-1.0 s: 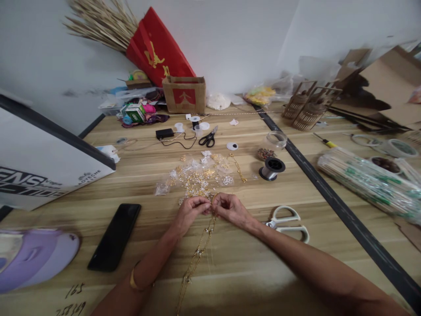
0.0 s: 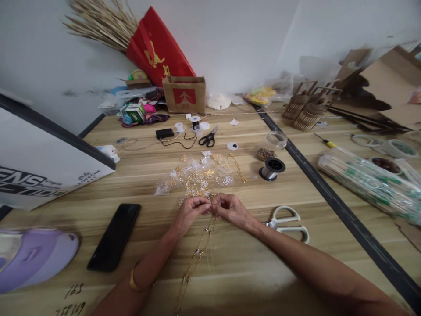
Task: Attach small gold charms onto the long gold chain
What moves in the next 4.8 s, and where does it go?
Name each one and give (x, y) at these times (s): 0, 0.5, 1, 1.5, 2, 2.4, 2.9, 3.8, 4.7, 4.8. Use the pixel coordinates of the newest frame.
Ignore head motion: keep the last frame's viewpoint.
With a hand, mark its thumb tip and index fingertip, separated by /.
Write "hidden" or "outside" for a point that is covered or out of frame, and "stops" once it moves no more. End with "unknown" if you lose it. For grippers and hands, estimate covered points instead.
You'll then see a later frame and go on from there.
right hand: (211, 208)/(215, 210) (211, 208)/(215, 210) (211, 207)/(214, 209) (211, 206)/(215, 209) (211, 206)/(215, 209) (212, 206)/(215, 209) (211, 206)/(215, 209) (211, 205)/(214, 208) (214, 205)/(212, 196) (211, 211)/(209, 199)

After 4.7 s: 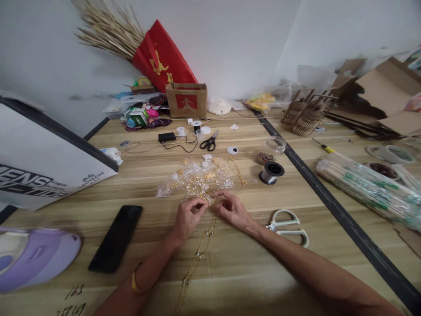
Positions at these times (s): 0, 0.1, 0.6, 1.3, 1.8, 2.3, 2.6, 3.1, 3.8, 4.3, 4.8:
left hand: (208, 205)/(209, 208) (208, 207)/(210, 210) (206, 204)/(207, 208) (204, 204)/(204, 206) (196, 196)/(198, 199) (196, 198)/(196, 200) (196, 196)/(196, 199) (194, 195)/(194, 196) stops
right hand: (215, 207)/(213, 199) (212, 213)/(210, 201) (218, 210)/(213, 207) (213, 210)/(213, 209) (211, 210)/(212, 207) (225, 194)/(223, 193) (232, 197)/(231, 199) (233, 200)/(231, 203) (229, 200)/(229, 202) (228, 201)/(228, 203) (230, 198)/(230, 201)

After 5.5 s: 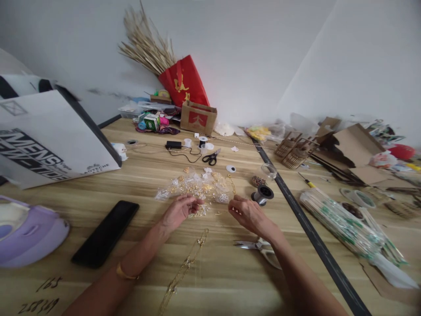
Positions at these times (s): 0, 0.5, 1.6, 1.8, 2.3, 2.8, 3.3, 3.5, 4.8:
small gold charm: (230, 207) (234, 201) (219, 205) hidden hidden hidden hidden hidden hidden
left hand: (196, 200)/(194, 200) (218, 201)/(213, 203) (225, 214)/(219, 216) (222, 216)/(216, 217) (214, 217)/(211, 219) (211, 215)/(207, 218) stops
right hand: (233, 208)/(233, 214) (235, 204)/(235, 208) (226, 214)/(217, 209) (220, 216)/(216, 217) (217, 213)/(215, 216) (217, 215)/(212, 209) (210, 215)/(209, 216) (208, 218)/(208, 219) (209, 215)/(211, 219)

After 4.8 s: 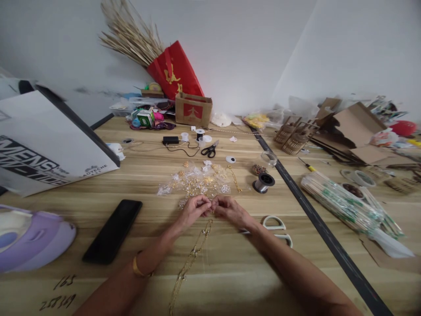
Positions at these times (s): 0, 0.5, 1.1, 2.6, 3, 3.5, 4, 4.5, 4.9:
left hand: (214, 204)/(211, 206) (210, 213)/(212, 213) (208, 219)/(210, 223) (214, 219)/(211, 217) (213, 221)/(209, 218) (213, 219)/(209, 216) (213, 218)/(208, 216) (213, 219)/(210, 217) (212, 222)/(210, 218)
right hand: (211, 207)/(214, 210) (217, 204)/(218, 206) (221, 203)/(222, 204) (218, 205)/(219, 207) (216, 206)/(217, 206) (214, 220)/(214, 222) stops

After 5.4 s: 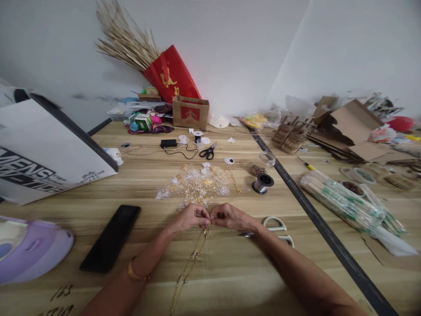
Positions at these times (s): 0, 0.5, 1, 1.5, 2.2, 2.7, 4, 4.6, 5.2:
left hand: (213, 225)/(209, 222) (214, 222)/(209, 221) (212, 217)/(208, 217) (211, 213)/(208, 214) (214, 213)/(208, 213) (214, 214)/(206, 209) (214, 216)/(210, 216) (214, 219)/(210, 217) (212, 219)/(209, 220)
right hand: (212, 223)/(212, 225) (214, 218)/(213, 220) (222, 210)/(219, 213) (221, 207)/(222, 211) (214, 213)/(212, 215) (213, 214)/(209, 210) (215, 213)/(214, 215) (213, 216)/(211, 216) (213, 218)/(212, 219)

